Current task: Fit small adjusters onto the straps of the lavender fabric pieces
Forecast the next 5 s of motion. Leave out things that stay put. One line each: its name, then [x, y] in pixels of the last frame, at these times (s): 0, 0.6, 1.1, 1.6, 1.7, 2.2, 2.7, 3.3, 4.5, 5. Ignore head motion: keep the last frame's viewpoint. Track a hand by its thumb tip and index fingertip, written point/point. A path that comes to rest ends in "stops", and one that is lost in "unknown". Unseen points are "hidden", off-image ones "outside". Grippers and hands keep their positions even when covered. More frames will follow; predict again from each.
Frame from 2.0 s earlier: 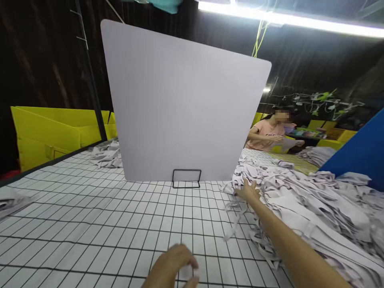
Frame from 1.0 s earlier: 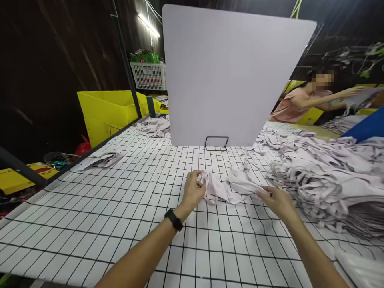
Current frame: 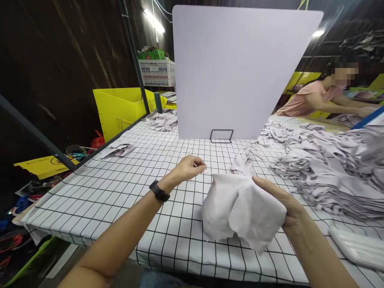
lavender strapped fabric piece: [241, 210] [255, 213] [227, 214] [227, 220] [227, 219] [220, 214] [226, 213] [225, 219] [265, 188] [378, 226]
left hand: [208, 168]/[206, 172] [235, 180]/[241, 184] [260, 190]/[248, 194] [261, 196]/[250, 197] [260, 191]/[248, 192] [216, 189]/[216, 186] [202, 209]/[199, 202] [211, 194]/[206, 196] [194, 157]/[188, 158] [189, 124]/[196, 113]
right hand: [247, 177]/[244, 186] [288, 195]/[274, 194] [276, 204]/[264, 201] [255, 192]/[249, 197] [255, 198]/[245, 188] [247, 205]/[245, 201] [255, 209]/[250, 202] [206, 200]/[209, 203] unknown

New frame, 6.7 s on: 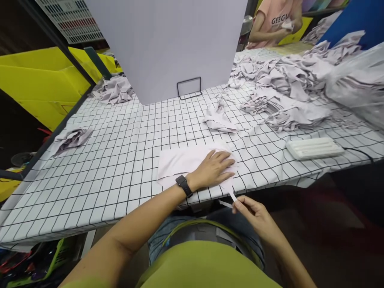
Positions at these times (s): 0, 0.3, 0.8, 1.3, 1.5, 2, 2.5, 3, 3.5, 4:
lavender strapped fabric piece: [191, 166] [192, 165] [194, 166] [198, 167] [197, 166] [197, 165] [197, 158] [198, 156] [197, 158] [197, 160]
left hand: [234, 174]/[235, 164] [234, 174]/[235, 163] [234, 173]/[235, 162] [250, 197]/[251, 197] [241, 207]/[242, 213] [223, 190]/[221, 195] [210, 166]/[210, 170] [215, 165]/[215, 169] [216, 167]/[214, 173] [214, 168]/[213, 173]
right hand: [233, 201]/[235, 212] [260, 243]/[259, 260] [316, 287]/[296, 279] [260, 219]/[257, 232] [236, 208]/[239, 222] [222, 195]/[221, 202] [223, 168]/[226, 178] [218, 157]/[222, 167] [217, 162]/[224, 171] [217, 164]/[224, 176]

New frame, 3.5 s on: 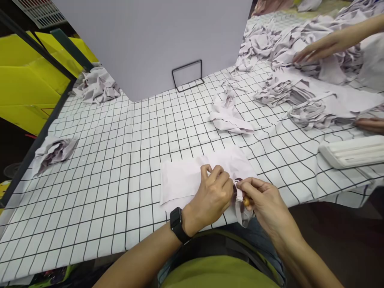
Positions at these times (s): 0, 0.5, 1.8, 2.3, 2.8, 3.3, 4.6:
lavender strapped fabric piece: [205, 173] [205, 175] [210, 193] [202, 192] [195, 230] [201, 214] [207, 185]
left hand: [229, 185]/[227, 191] [228, 185]/[227, 191] [189, 220]/[187, 208] [188, 218]/[188, 207] outside [210, 281]/[218, 282] [194, 191]/[196, 193]
right hand: [233, 182]/[242, 194] [233, 186]/[241, 197] [195, 265]/[198, 265] outside outside/[211, 279] outside/[203, 263] [191, 204]/[199, 209]

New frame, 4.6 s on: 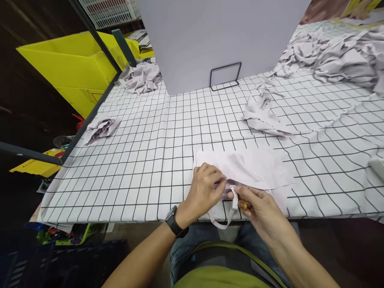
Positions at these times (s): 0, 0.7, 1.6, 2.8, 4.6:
left hand: [225, 180]/[227, 182] [227, 182]/[226, 187] [226, 184]/[226, 189] [222, 185]/[220, 190] [41, 199]/[47, 179]
right hand: [233, 185]/[234, 195] [231, 178]/[235, 188] [229, 177]/[236, 189] [223, 190]/[234, 205] unknown

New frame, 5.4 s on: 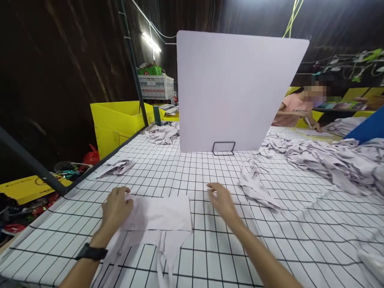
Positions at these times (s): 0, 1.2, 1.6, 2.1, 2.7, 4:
lavender strapped fabric piece: [156, 220] [147, 226] stops
lavender strapped fabric piece: [257, 187] [266, 256] [251, 210] [251, 240] [252, 249] [260, 262]
left hand: [128, 197]/[131, 193] [227, 203]/[236, 209] [204, 185]/[211, 188] [202, 248]/[210, 251] [196, 238]/[204, 231] [217, 225]/[224, 217]
right hand: [209, 189]/[206, 186] [282, 238]/[274, 228] [299, 213]/[292, 207] [307, 270]/[287, 251] outside/[291, 271] [288, 228]/[284, 228]

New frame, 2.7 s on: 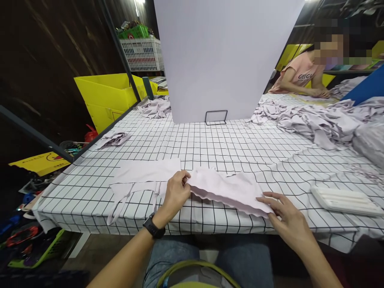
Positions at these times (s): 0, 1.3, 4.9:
lavender strapped fabric piece: [228, 190] [231, 196] [288, 234]
left hand: [184, 185]/[190, 180] [199, 174]/[206, 169] [230, 199]/[211, 183]
right hand: [268, 211]/[255, 202] [253, 169]/[253, 172] [348, 223]/[334, 207]

